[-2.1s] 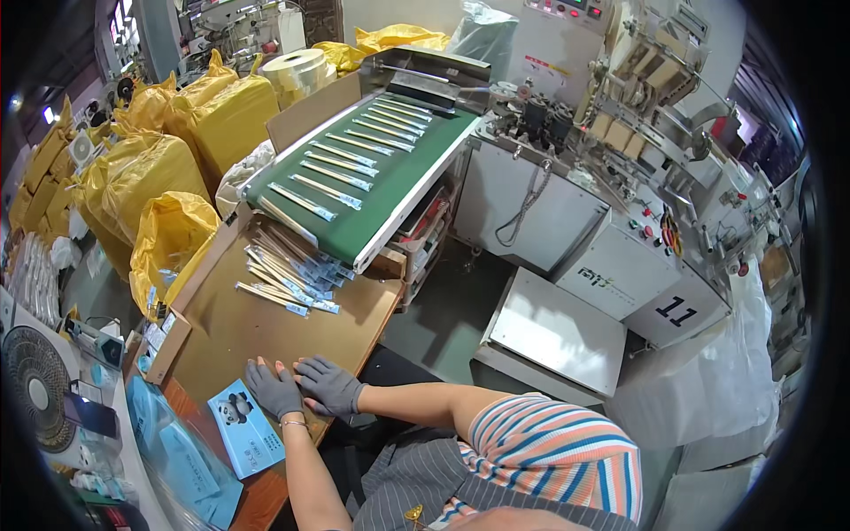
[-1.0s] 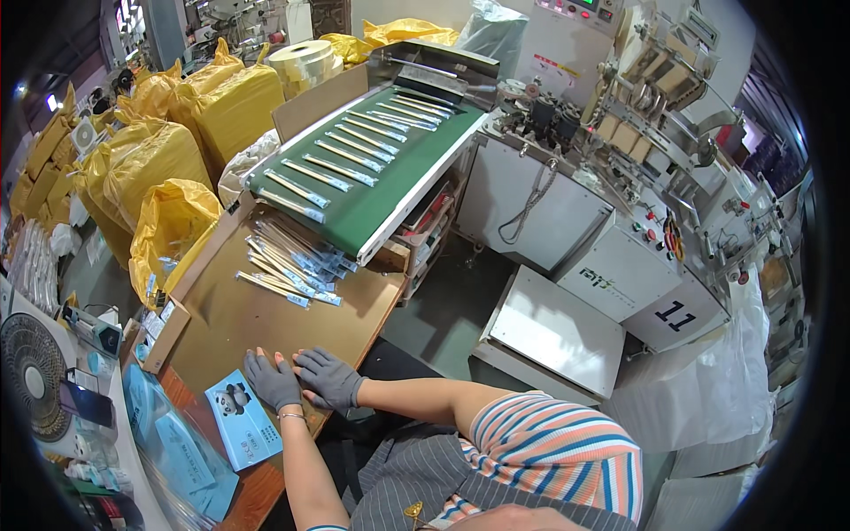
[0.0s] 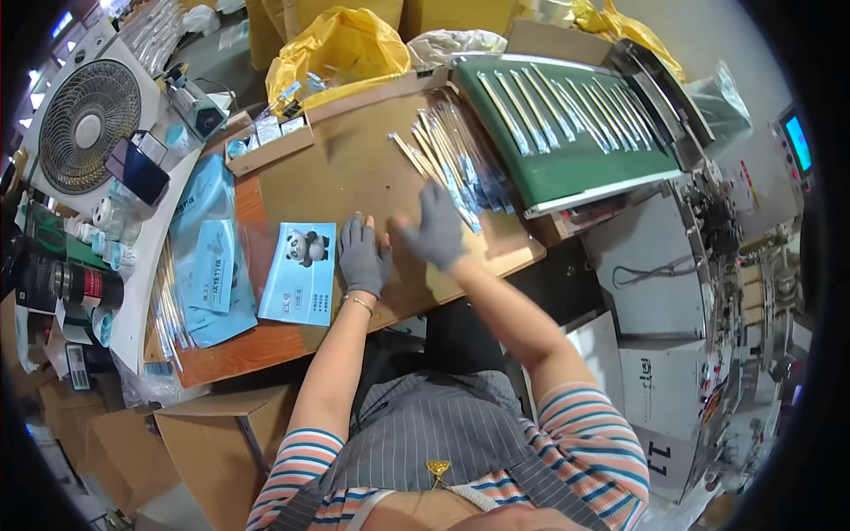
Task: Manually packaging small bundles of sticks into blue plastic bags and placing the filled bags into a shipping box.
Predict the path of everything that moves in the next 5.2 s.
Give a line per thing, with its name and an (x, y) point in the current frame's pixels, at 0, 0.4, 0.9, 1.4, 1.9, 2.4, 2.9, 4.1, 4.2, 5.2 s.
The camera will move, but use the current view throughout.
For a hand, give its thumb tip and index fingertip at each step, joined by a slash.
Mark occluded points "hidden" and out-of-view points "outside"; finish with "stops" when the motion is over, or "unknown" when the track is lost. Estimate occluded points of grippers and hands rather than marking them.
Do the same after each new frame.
bundle of wrapped chopsticks: (449, 166) (436, 172) (412, 179) (412, 179) (412, 179) (412, 179) (412, 179) (404, 186) (403, 189) (422, 348)
left hand: (384, 239)/(368, 219) (386, 213)/(367, 196) (390, 193)/(368, 179) (388, 194)/(366, 179) (383, 197)/(366, 180) (381, 201)/(363, 183) (386, 201)/(363, 184) (378, 153)/(383, 166) (379, 149)/(386, 166) (416, 313)/(435, 296)
right hand: (398, 218)/(418, 182) (442, 159)/(464, 154) (449, 303)/(455, 286) (438, 289)/(443, 263) (436, 291)/(442, 266) (586, 115)/(609, 113) (464, 107)/(485, 85) (401, 149)/(427, 150) (392, 155)/(414, 156) (399, 285)/(394, 226)

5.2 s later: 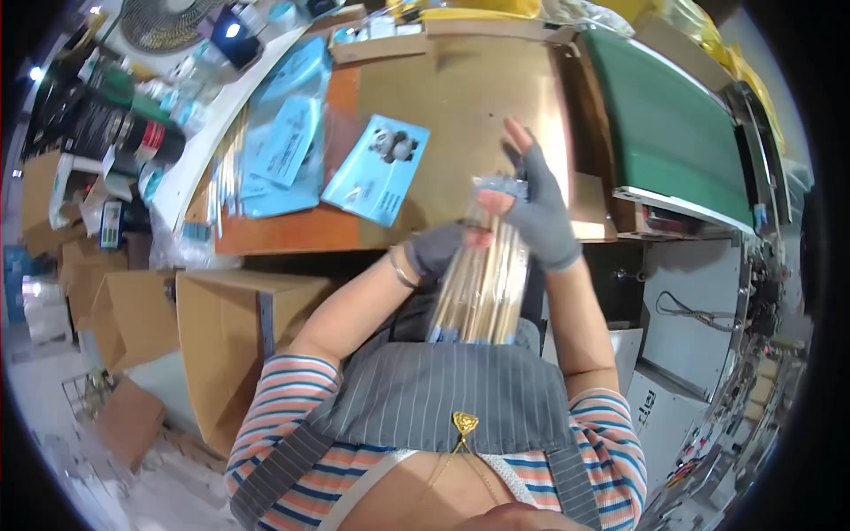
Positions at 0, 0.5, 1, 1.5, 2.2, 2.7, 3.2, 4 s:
bundle of wrapped chopsticks: (485, 272) (481, 297) (448, 290) (443, 282) (452, 200) (481, 205) (248, 256) hidden
blue panda plastic bag: (337, 155) (339, 157) (355, 161) (376, 166) (466, 195) (502, 190) (266, 307) hidden
left hand: (489, 237)/(510, 229) (403, 191)/(393, 183) (395, 186)/(384, 188) (415, 240)/(412, 228) (411, 146)/(412, 131) (409, 183)/(402, 179) (246, 351)/(249, 318) (233, 311)/(238, 308)
right hand: (487, 200)/(495, 146) (505, 219)/(500, 224) (435, 212)/(409, 182) (431, 181)/(417, 178) (543, 171)/(549, 161) (581, 115)/(559, 107) (337, 350)/(295, 325) (457, 225)/(463, 202)

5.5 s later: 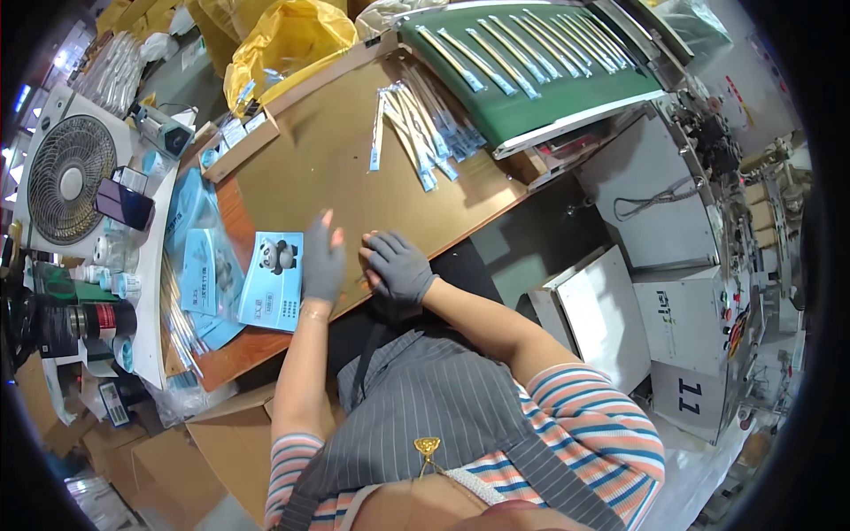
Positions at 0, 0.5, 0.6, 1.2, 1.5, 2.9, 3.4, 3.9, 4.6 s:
bundle of wrapped chopsticks: (422, 130) (414, 140) (411, 141) (352, 165) stops
left hand: (336, 235)/(326, 214) (347, 191)/(330, 178) (343, 186)/(326, 173) (343, 173)/(319, 161) (343, 171)/(320, 160) (331, 175)/(310, 165) stops
right hand: (372, 273)/(365, 250) (395, 126)/(429, 96) (388, 129)/(415, 106) (438, 230)/(438, 209) (431, 236)/(437, 203) (420, 239)/(428, 210) stops

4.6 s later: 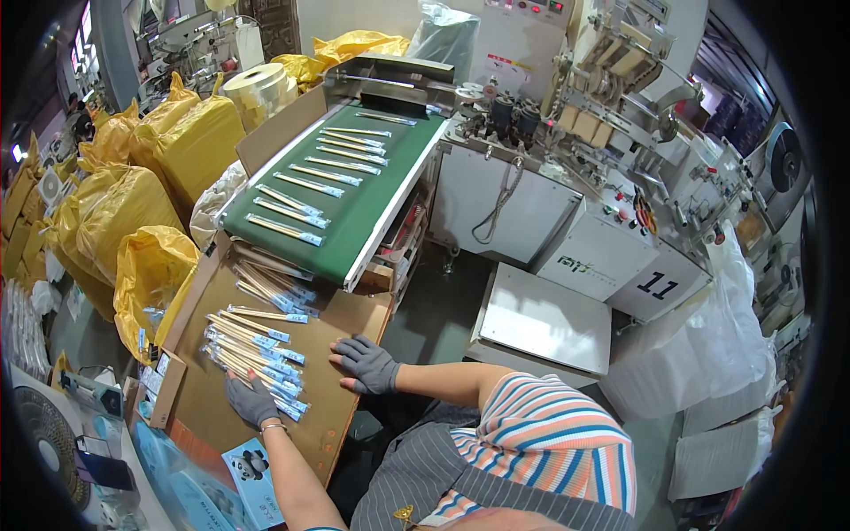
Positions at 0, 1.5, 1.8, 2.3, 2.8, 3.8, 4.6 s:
bundle of wrapped chopsticks: (255, 358) (255, 358) (255, 358) (270, 339) (275, 335) (314, 430) (367, 465)
left hand: (248, 372)/(227, 371) (259, 379)/(234, 374) (258, 376)/(233, 374) (253, 361)/(239, 364) (243, 338)/(259, 345) (314, 412)/(294, 384) (285, 470)/(288, 482)
right hand: (344, 381)/(334, 356) (310, 186)/(322, 169) (248, 293)/(243, 260) (260, 272)/(274, 256) (251, 302)/(273, 281) (275, 420)/(247, 370) (306, 439)/(298, 443)

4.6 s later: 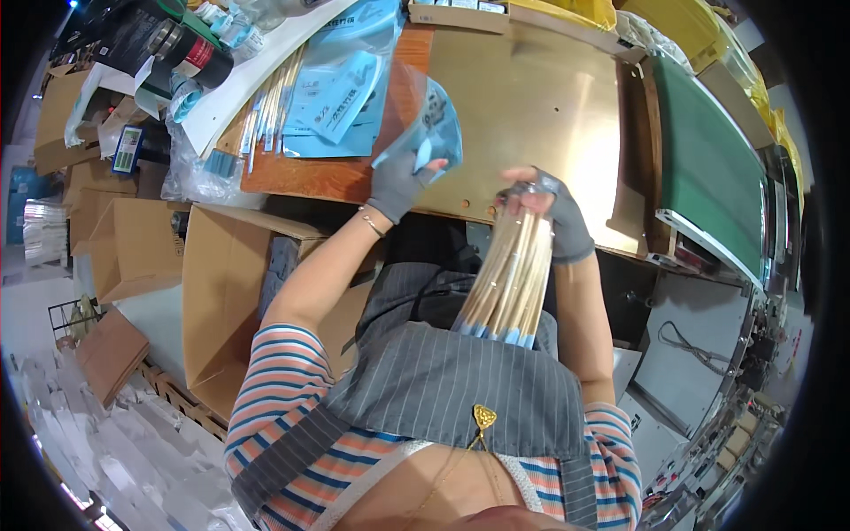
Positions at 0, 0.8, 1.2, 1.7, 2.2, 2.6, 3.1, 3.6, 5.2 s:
bundle of wrapped chopsticks: (511, 272) (495, 278) (535, 223) (514, 147) (255, 208) (286, 267) hidden hidden hidden
blue panda plastic bag: (405, 119) (465, 164) (528, 205) (524, 144) (276, 271) (289, 277) hidden hidden hidden
blue panda plastic bag: hidden (451, 121) (451, 121) (451, 121) (451, 121) (455, 146) (482, 123) (427, 124) (411, 95)
bundle of wrapped chopsticks: hidden hidden hidden hidden hidden hidden hidden (620, 149) (574, 111)
left hand: (440, 166)/(419, 170) (485, 249)/(469, 238) (535, 177)/(518, 185) (421, 106)/(427, 112) (216, 275)/(255, 252) (279, 278)/(287, 269) (238, 217)/(232, 208) (462, 182)/(455, 143) (554, 106)/(538, 79)
right hand: (531, 196)/(514, 184) (530, 252)/(485, 245) (578, 179)/(585, 164) (610, 107)/(586, 97) (372, 305)/(320, 224) (532, 186)/(520, 141) (482, 201)/(506, 167) (511, 206)/(540, 180) (573, 164)/(592, 147)

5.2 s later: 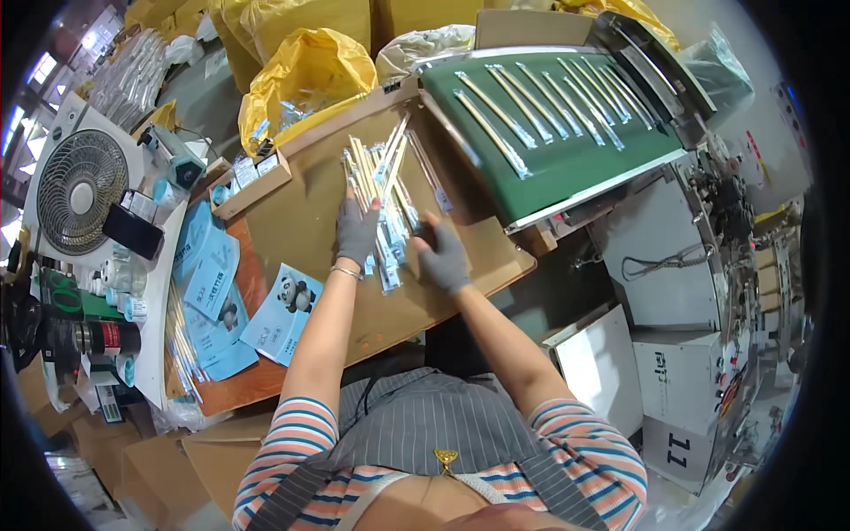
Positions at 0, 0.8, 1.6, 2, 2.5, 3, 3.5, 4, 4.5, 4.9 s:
left hand: (373, 205)/(348, 188) (364, 216)/(342, 206) (369, 222)/(346, 210) (380, 224)/(354, 208) (379, 230)/(353, 217) (372, 227)/(348, 214) (370, 224)/(348, 214) (369, 224)/(347, 213) (365, 226)/(344, 215) (362, 233)/(341, 219)
right hand: (418, 246)/(425, 216) (439, 263)/(450, 249) (443, 270)/(455, 252) (439, 257)/(446, 237) (397, 159)/(414, 153) (415, 185)/(425, 179) (408, 275)/(414, 256) (419, 299)/(424, 280) (417, 302)/(423, 284) (459, 254)/(470, 224)

